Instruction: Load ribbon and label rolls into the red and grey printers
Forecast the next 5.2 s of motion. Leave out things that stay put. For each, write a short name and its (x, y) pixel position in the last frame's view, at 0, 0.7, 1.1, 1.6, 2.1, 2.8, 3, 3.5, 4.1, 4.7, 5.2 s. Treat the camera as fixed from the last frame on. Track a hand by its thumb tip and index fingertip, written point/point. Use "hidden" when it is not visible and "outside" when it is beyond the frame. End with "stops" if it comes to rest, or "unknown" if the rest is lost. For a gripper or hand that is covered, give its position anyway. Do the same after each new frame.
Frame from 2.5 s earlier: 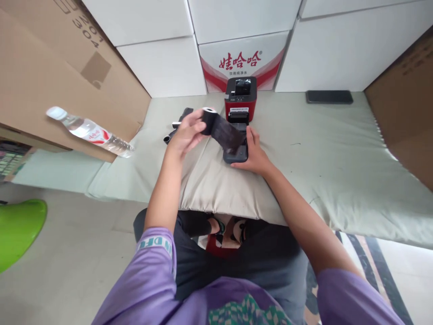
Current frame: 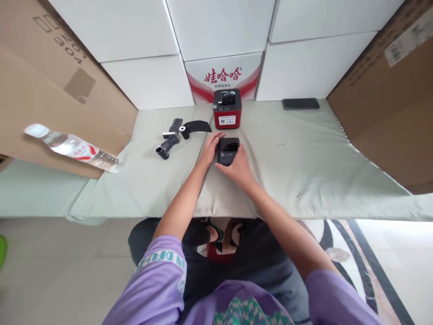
small grey printer: (228, 152) (273, 116) stops
red printer with black lid: (227, 108) (227, 108) (227, 106) (235, 136) (233, 152) stops
black ribbon roll with white core: (185, 131) (185, 131) (185, 131) (185, 131) (185, 131) (185, 131) (185, 131) (185, 131) (185, 131) (185, 131) (179, 124)
black ribbon roll with white core: hidden hidden hidden hidden hidden (233, 146) (234, 144) (230, 143) (170, 140) (179, 154) (179, 154)
left hand: (219, 136)/(222, 133) (216, 133)/(220, 135) (215, 102)/(213, 99) (219, 140)/(222, 129) (219, 155)/(222, 139) (221, 141)/(227, 139) (229, 145)/(235, 146) (231, 146)/(231, 147) (177, 144)/(169, 140) (177, 126)/(171, 129) (176, 106)/(180, 101)

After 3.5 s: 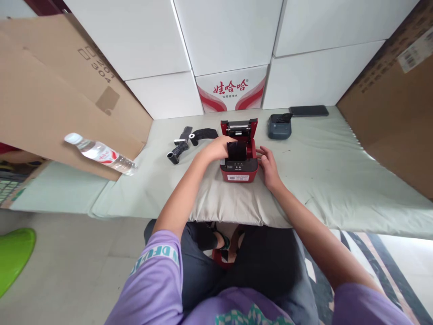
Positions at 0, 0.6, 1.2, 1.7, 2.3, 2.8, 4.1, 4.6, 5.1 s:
red printer with black lid: (239, 159) (240, 157) (239, 157) (238, 158) (240, 157) (240, 157) (238, 157) (244, 133) (239, 116)
black ribbon roll with white core: (195, 138) (195, 138) (195, 138) (188, 133) (241, 151) (239, 155) hidden hidden hidden
black ribbon roll with white core: (236, 150) (181, 147) (188, 161) stops
left hand: (237, 153)/(237, 154) (187, 150)/(179, 147) (187, 134)/(181, 137) (187, 117)/(191, 113) (241, 156)/(244, 154) (237, 158)/(233, 159) (220, 154)/(222, 142) (235, 138)/(231, 124) unknown
right hand: (262, 154)/(259, 147) (260, 154)/(257, 147) (259, 154)/(257, 148) (259, 153)/(255, 149) (259, 152)/(255, 149) (261, 133)/(258, 126) (249, 148)/(247, 136) (239, 151)/(248, 129) (236, 131)/(245, 112)

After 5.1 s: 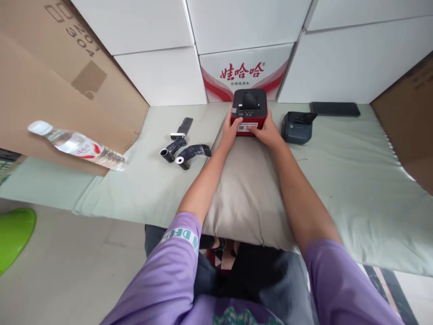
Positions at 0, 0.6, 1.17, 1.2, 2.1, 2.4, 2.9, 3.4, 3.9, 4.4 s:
small grey printer: (297, 128) (297, 125) (248, 164) stops
right hand: (243, 129)/(257, 106) (280, 136)/(314, 122) (238, 176)/(258, 155) (237, 176)/(257, 155) (237, 178)/(262, 154) (239, 175)/(263, 153) (238, 176)/(263, 152) (239, 177)/(260, 152) stops

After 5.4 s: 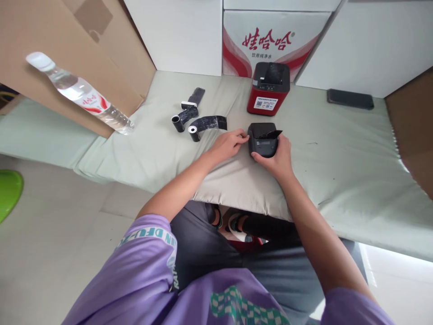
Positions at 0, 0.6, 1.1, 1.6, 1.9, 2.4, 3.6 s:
left hand: (239, 142)/(251, 142) (238, 138)/(250, 137) (237, 134)/(248, 134) (238, 138)/(243, 143) (238, 139)/(242, 144) (238, 143)/(241, 143) (241, 140)/(250, 131)

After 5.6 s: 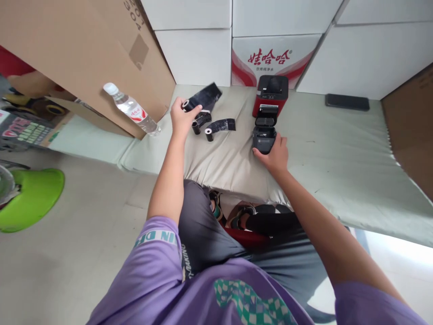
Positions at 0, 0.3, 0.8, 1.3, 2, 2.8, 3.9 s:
black ribbon roll with white core: hidden (192, 110) (203, 115) (206, 118) (207, 123) (215, 121) (215, 121)
black ribbon roll with white core: (210, 133) (210, 133) (210, 133) (210, 133) (210, 133) (211, 134) (242, 123)
right hand: (254, 150)/(275, 133) (254, 149)/(275, 133) (254, 148)/(275, 132) (255, 149)/(276, 133) (255, 149)/(276, 132) (254, 149)/(275, 132) (219, 151)/(218, 154)

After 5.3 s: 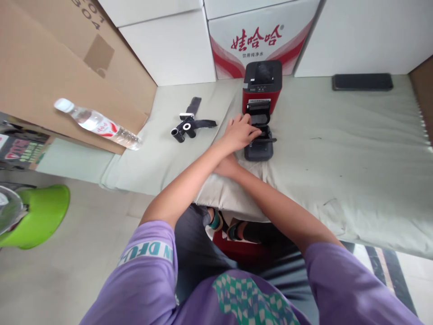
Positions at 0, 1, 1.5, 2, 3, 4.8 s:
small grey printer: (259, 143) (259, 143) (259, 143) (275, 129) (309, 99) (299, 113)
red printer with black lid: (262, 84) (262, 84) (262, 84) (262, 84) (262, 84) (251, 132)
left hand: (261, 131)/(256, 138) (249, 134)/(258, 135) (241, 146)/(255, 130) unknown

